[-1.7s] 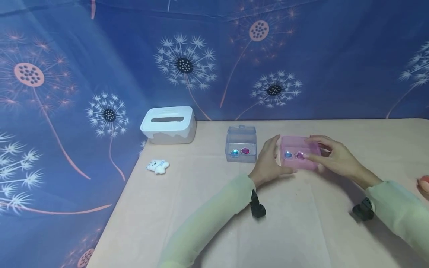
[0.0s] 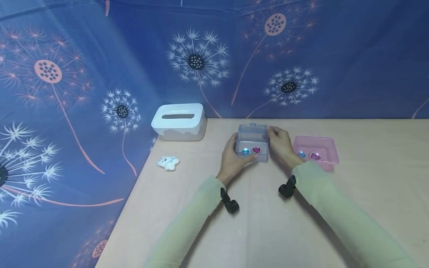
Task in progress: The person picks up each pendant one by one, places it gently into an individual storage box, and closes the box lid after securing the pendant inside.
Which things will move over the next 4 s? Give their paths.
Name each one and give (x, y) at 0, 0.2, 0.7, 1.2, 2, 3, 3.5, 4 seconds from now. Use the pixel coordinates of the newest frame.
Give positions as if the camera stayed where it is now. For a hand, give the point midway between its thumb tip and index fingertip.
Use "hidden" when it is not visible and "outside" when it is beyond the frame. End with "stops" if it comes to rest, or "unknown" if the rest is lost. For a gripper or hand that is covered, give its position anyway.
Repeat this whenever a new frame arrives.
right hand: (273, 127) (272, 128) (274, 125) (276, 118) (271, 118) (263, 140) (263, 146) (261, 143)

